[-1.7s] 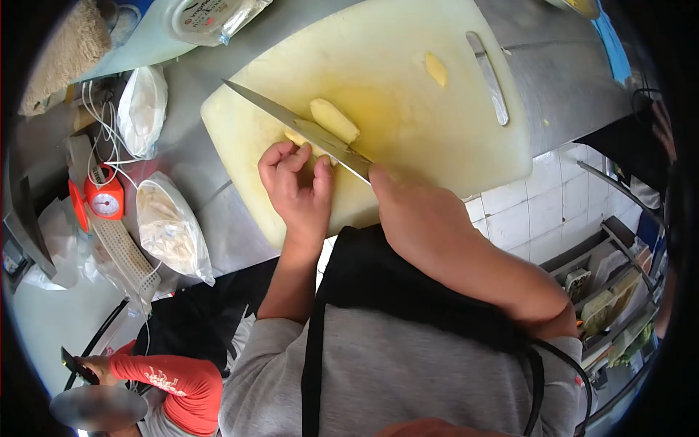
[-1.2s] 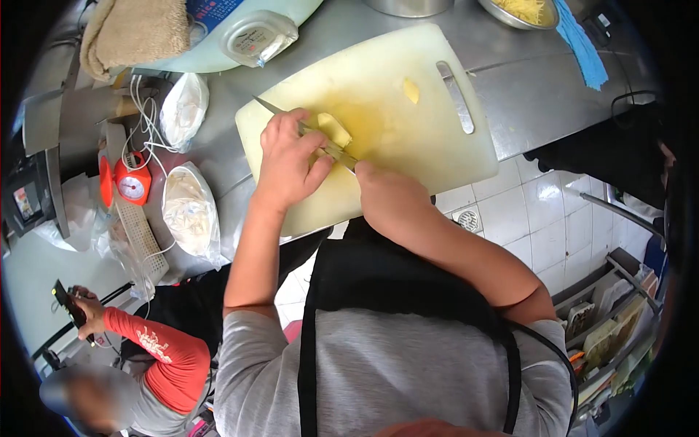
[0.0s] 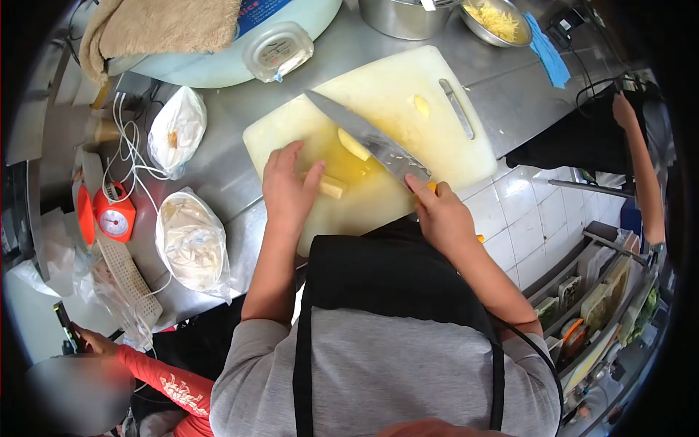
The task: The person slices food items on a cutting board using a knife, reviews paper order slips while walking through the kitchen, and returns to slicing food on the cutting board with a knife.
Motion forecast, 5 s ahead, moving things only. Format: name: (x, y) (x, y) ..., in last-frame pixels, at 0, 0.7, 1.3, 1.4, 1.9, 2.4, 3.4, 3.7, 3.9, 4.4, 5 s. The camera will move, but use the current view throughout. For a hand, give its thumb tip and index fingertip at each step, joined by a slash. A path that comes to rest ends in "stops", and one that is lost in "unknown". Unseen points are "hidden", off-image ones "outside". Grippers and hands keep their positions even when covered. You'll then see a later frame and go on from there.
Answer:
large knife with yellow handle: (391, 154) (413, 146) (408, 148) (408, 151) (403, 146) (410, 145) (404, 141) (401, 145) (398, 145) (375, 150) (364, 148)
peeled ginger chunk: (353, 144) (362, 147) (360, 146) (364, 149) (367, 152) (365, 152) (363, 153) (359, 150) (354, 151) (349, 148) (350, 147)
tapered peeled ginger chunk: (325, 186) (298, 197) (274, 207) stops
left hand: (318, 166)/(301, 148) (358, 159)/(360, 143) (365, 165)/(368, 150) (366, 160)/(370, 148) (363, 154)/(366, 150) (366, 154)/(368, 149) (355, 159)/(363, 150) (351, 161)/(363, 149) (346, 163)/(358, 147) (356, 173)/(352, 154) (354, 171)/(351, 153)
right hand: (420, 208)/(411, 179) (438, 206)/(438, 176) (441, 203)/(436, 176) (441, 204)/(437, 177) (444, 209)/(438, 181) (451, 205)/(445, 178) (441, 199)/(435, 171) (438, 201)/(432, 173) (434, 199)/(428, 173) (409, 179)/(407, 161) (402, 173)/(408, 162)

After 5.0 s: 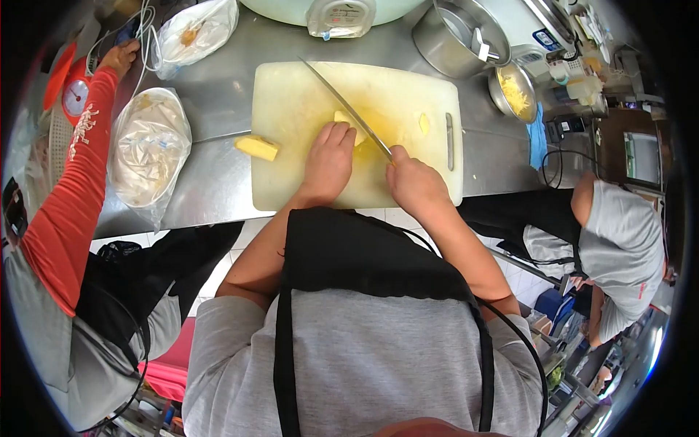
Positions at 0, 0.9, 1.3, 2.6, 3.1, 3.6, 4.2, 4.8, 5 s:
large knife with yellow handle: (368, 131) (363, 126) (361, 125) (355, 120) (355, 122) (357, 128) (359, 128) (355, 125) (355, 124)
right hand: (392, 166)/(399, 161) (384, 159)/(391, 160) (384, 158)/(393, 160) (377, 153)/(386, 156) (374, 153)/(381, 155) (381, 164)/(389, 165) (380, 165)/(387, 166) (374, 161)/(382, 162) (377, 159)/(384, 161)

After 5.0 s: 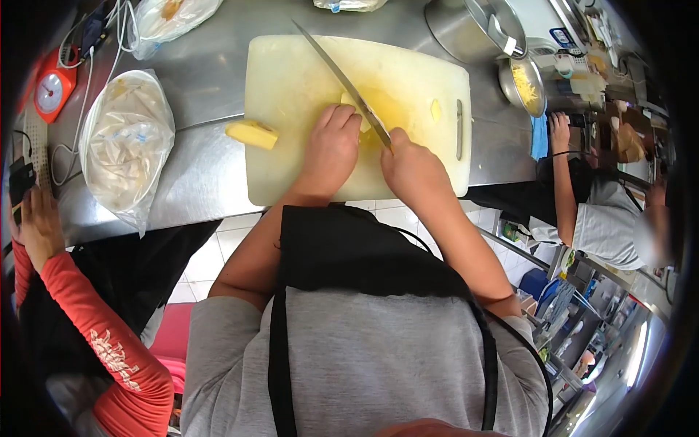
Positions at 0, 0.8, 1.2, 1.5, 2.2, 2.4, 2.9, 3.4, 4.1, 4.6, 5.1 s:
large knife with yellow handle: (366, 109) (370, 117) (360, 104) (362, 109) (360, 109) (353, 97) (352, 97) (354, 102) (354, 102) (351, 99) (358, 111)
right hand: (390, 150)/(397, 152) (392, 161)/(400, 163) (382, 143)/(391, 145) (381, 151)/(392, 152) (384, 152)/(390, 152) (375, 139)/(384, 139) (374, 141)/(384, 143) (376, 146)/(386, 146) (377, 146)/(387, 146) (371, 139)/(382, 141) (382, 156)/(389, 157)

